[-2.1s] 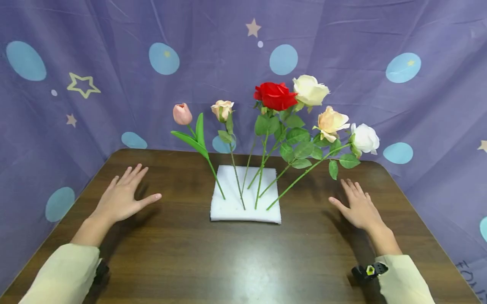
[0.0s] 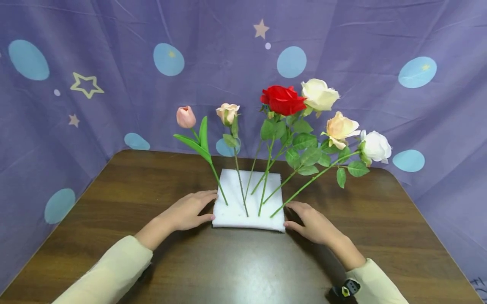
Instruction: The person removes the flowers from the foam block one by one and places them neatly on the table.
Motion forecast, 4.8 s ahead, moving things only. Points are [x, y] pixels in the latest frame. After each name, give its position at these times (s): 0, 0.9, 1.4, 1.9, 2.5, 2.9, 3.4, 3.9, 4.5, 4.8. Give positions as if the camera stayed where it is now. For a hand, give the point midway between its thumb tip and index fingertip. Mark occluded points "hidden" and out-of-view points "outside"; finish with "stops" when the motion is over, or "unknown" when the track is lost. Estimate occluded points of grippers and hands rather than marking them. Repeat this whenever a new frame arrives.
pink tulip: [205, 155] [205, 156] [206, 156] [208, 155] [209, 155] [210, 154] [212, 154] [212, 154] [216, 155] [217, 155]
left hand: [210, 205] [218, 209] [219, 210] [218, 211] [217, 210] [218, 209] [218, 209] [217, 209] [221, 210] [222, 210]
right hand: [280, 214] [270, 214] [270, 214] [269, 214] [267, 214] [267, 214] [265, 212] [263, 214] [268, 214] [268, 214]

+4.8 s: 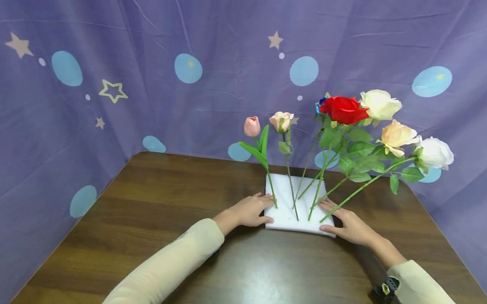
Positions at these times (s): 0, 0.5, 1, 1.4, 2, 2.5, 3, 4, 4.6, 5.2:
pink tulip: [263, 160] [262, 159] [263, 159] [263, 159] [264, 158] [266, 158] [270, 157] [279, 159] [275, 161] [267, 165]
left hand: [269, 212] [269, 207] [269, 203] [268, 196] [268, 189] [269, 186] [271, 186] [274, 185] [266, 191] [259, 193]

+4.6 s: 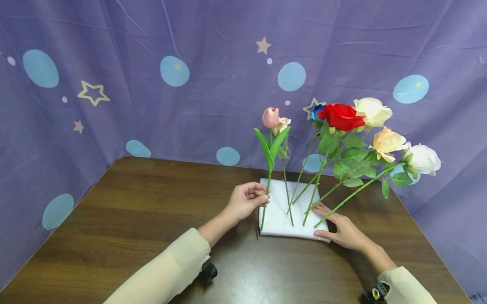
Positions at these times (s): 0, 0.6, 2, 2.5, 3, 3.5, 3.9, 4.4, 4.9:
pink tulip: [271, 165] [264, 169] [209, 174] [191, 172] [174, 171] [163, 172] [159, 181] [152, 191] [146, 193]
left hand: [262, 195] [255, 197] [201, 196] [184, 193] [168, 193] [153, 192] [149, 199] [139, 207] [130, 206]

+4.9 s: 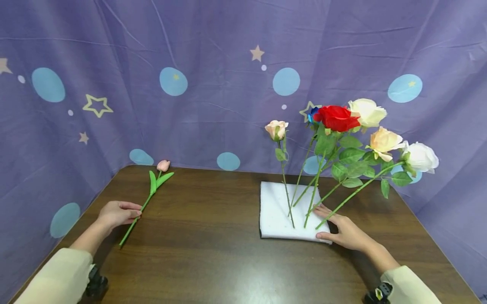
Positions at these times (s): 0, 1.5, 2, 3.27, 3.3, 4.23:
left hand: [134, 212] [201, 190] [236, 194] [282, 192] [282, 192] [287, 191]

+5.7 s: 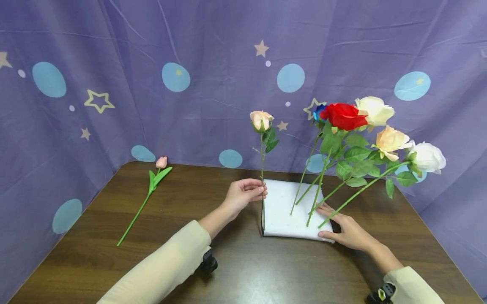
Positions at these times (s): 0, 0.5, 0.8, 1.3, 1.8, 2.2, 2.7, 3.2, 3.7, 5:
small pale peach rose: [262, 169] [249, 172] [242, 174] [230, 178] [216, 179] [203, 179] [189, 177] [177, 183] [169, 192] [156, 198]
left hand: [258, 188] [245, 189] [238, 191] [226, 194] [212, 194] [200, 193] [185, 192] [172, 197] [165, 204] [146, 203]

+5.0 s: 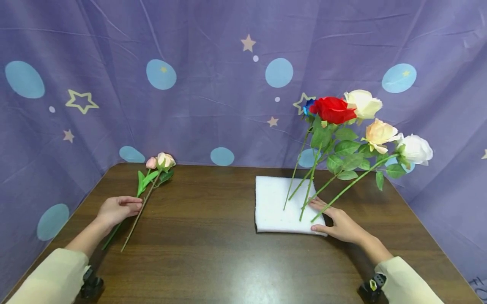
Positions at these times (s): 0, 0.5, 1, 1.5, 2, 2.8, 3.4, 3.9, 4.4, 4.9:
left hand: [135, 205] [144, 192] [172, 181] [206, 181] [229, 189] [247, 189] [267, 189] [285, 191] [291, 189] [290, 184]

